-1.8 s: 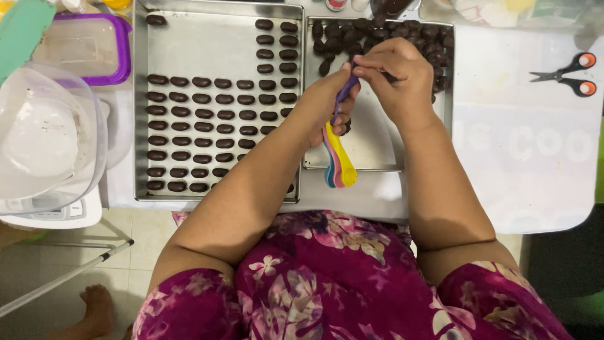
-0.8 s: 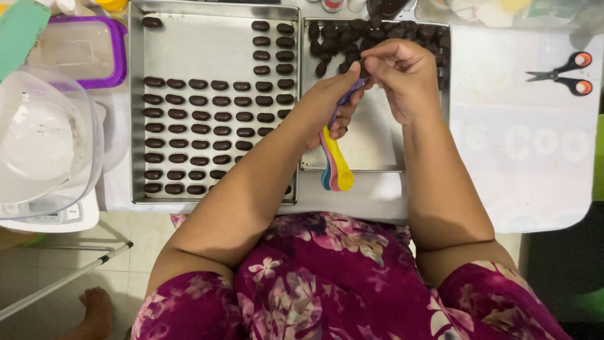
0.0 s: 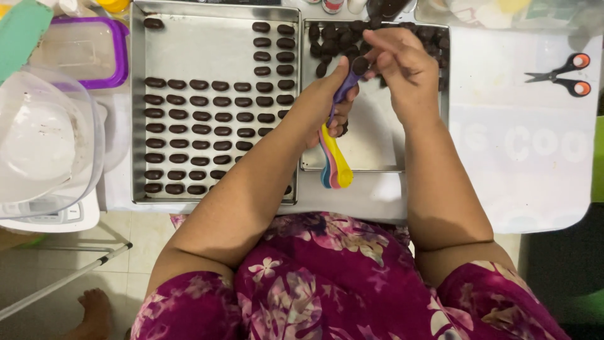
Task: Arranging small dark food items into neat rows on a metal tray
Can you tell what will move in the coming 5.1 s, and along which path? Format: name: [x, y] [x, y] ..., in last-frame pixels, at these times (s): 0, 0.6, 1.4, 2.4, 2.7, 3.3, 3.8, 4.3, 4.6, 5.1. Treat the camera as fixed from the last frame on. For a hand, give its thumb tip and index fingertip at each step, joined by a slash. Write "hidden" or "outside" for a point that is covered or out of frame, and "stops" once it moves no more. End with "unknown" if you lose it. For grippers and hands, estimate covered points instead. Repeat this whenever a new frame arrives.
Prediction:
multicolored measuring spoon set: [329, 125] [330, 125] [320, 116] [319, 115] [320, 113] [328, 122] [328, 125] stops
small dark dough piece: hidden hidden hidden hidden [367, 93] [367, 54] [351, 63] stops
left hand: [346, 56]/[349, 98] [346, 56]/[350, 98] [329, 44]/[336, 84] [328, 44]/[333, 83] [325, 42]/[332, 82] [340, 55]/[345, 93] [343, 60]/[344, 97] [343, 55]/[348, 97] [346, 57]/[346, 99] [352, 59]/[343, 98]
right hand: [384, 56]/[367, 37] [354, 70]/[358, 56] [372, 93]/[341, 85] [345, 110]/[331, 111] [351, 105]/[342, 97] [374, 57]/[368, 40] [362, 64]/[349, 60] [356, 71]/[352, 47] [354, 68]/[351, 66] [356, 69]/[358, 61]

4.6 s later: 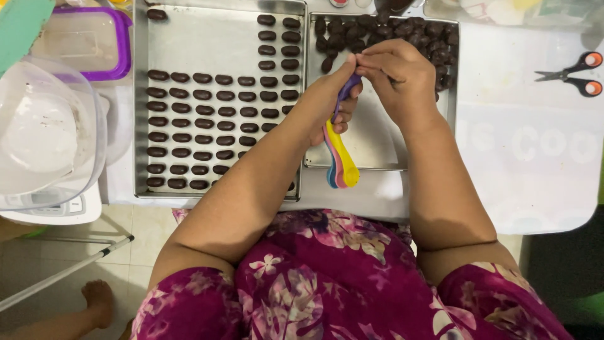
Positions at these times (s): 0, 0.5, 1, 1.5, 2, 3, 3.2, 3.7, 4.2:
small dark dough piece: [360, 64] [363, 61] [363, 55] [351, 46] [359, 61] [368, 60] [368, 66] stops
left hand: [353, 52]/[353, 95] [360, 54]/[350, 94] [355, 50]/[348, 88] [340, 34]/[342, 81] [353, 55]/[354, 95] [358, 48]/[353, 96] [359, 55]/[355, 100] stops
right hand: [361, 64]/[359, 61] [363, 65]/[366, 56] [374, 51]/[376, 48] [347, 104]/[344, 99] [357, 62]/[360, 55] [400, 36]/[378, 38] [363, 59]/[369, 57] [365, 58]/[368, 58] [365, 63]/[370, 61]

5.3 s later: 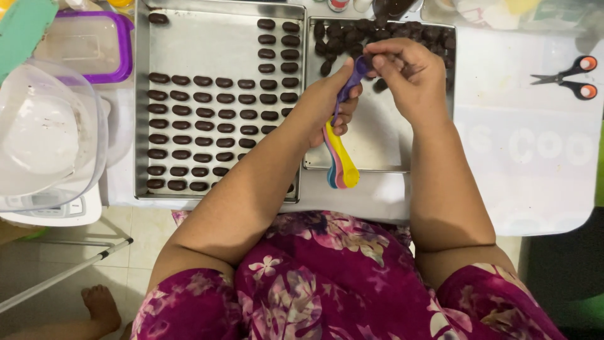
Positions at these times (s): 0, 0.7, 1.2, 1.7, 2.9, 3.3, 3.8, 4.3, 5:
multicolored measuring spoon set: [333, 124] [325, 114] [325, 112] [325, 112] [332, 126] [326, 117] [328, 118] [334, 123] [334, 128]
small dark dough piece: hidden hidden hidden hidden [359, 68] [349, 54] [352, 55] [360, 65] [365, 69]
left hand: [352, 57]/[353, 95] [336, 44]/[340, 83] [334, 41]/[337, 82] [334, 41]/[337, 82] [353, 61]/[350, 100] [339, 48]/[339, 85] [343, 50]/[341, 88] [346, 54]/[351, 95] [358, 60]/[351, 102]
right hand: [375, 58]/[372, 49] [369, 77]/[365, 62] [340, 127]/[329, 99] [341, 114]/[334, 112] [370, 68]/[360, 64] [375, 62]/[370, 57] [354, 111]/[350, 108] [349, 74]/[363, 54] [363, 70]/[372, 63]

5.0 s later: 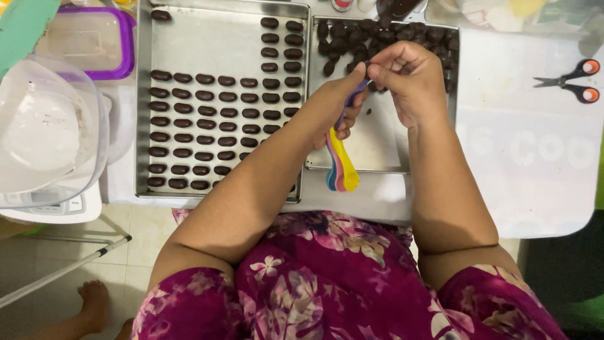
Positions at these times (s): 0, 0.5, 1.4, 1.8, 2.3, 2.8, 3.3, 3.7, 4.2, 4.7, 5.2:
multicolored measuring spoon set: [337, 127] [339, 127] [328, 115] [327, 114] [330, 118] [333, 123] [334, 124] [336, 124] [336, 123] [330, 118] [326, 114]
small dark dough piece: [369, 69] [374, 69] [356, 49] [353, 47] [359, 56] [367, 65] [367, 65] [364, 68] [367, 66] [387, 55] hidden
left hand: [362, 60]/[355, 102] [363, 59]/[360, 102] [345, 43]/[344, 85] [342, 42]/[341, 83] [350, 51]/[347, 90] [360, 57]/[353, 96] [360, 60]/[356, 97] [357, 58]/[357, 99] [356, 57]/[355, 96] [348, 53]/[348, 88] [348, 44]/[347, 83]
right hand: [366, 70]/[375, 63] [384, 55]/[378, 48] [374, 115]/[374, 107] [365, 99]/[364, 98] [381, 55]/[379, 52] [375, 65]/[373, 61] [372, 57]/[370, 57] [362, 69]/[363, 64] [367, 62]/[366, 59] [384, 50]/[389, 36] [360, 88]/[352, 82]

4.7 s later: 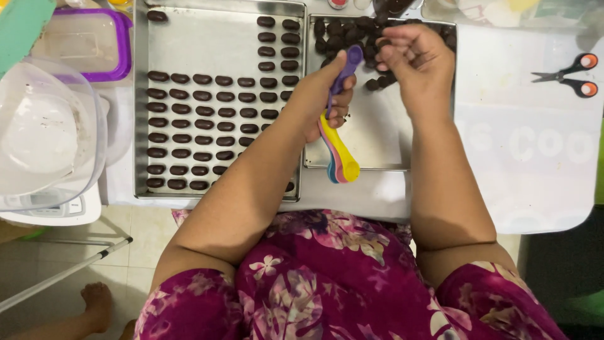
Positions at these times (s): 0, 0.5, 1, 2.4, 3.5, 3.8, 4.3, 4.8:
small dark dough piece: hidden hidden hidden [366, 65] [362, 65] [356, 54] [358, 55] [366, 61]
left hand: [346, 51]/[346, 86] [345, 42]/[344, 81] [340, 39]/[339, 79] [352, 60]/[349, 93] [357, 52]/[347, 96] [350, 48]/[343, 88] [342, 44]/[349, 89] [355, 54]/[354, 94]
right hand: [382, 47]/[387, 34] [358, 87]/[350, 80] [344, 109]/[335, 107] [368, 74]/[363, 51] [367, 61]/[361, 61] [375, 52]/[384, 35] [376, 48]/[372, 43] [386, 43]/[368, 57]

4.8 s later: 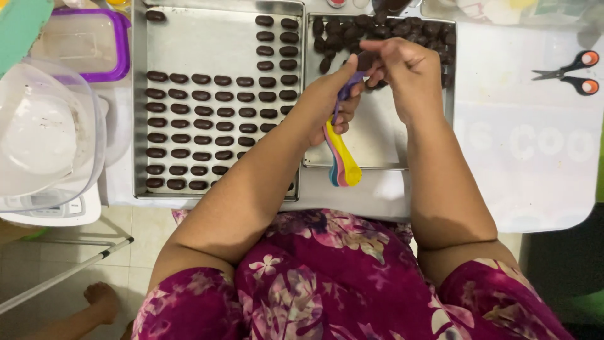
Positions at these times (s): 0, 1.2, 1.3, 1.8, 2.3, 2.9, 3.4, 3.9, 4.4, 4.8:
multicolored measuring spoon set: [334, 122] [337, 126] [336, 126] [333, 126] [340, 125] [338, 125] [337, 123] [316, 109] stops
small dark dough piece: [365, 60] [362, 67] [367, 65] [364, 66] [357, 63] [368, 62] [369, 60] [371, 73] hidden hidden
left hand: [354, 53]/[353, 94] [353, 54]/[357, 97] [353, 55]/[356, 97] [358, 56]/[354, 97] [349, 57]/[354, 97] [358, 57]/[357, 95] [354, 60]/[354, 96] [331, 33]/[333, 72] [322, 25]/[326, 69] [326, 25]/[328, 69]
right hand: [385, 42]/[367, 56] [359, 67]/[360, 61] [379, 56]/[365, 50] [367, 68]/[357, 54] [358, 62]/[353, 39] [398, 44]/[365, 31] [378, 54]/[367, 49] [366, 71]/[364, 65] [328, 103]/[314, 100] [344, 88]/[330, 85]

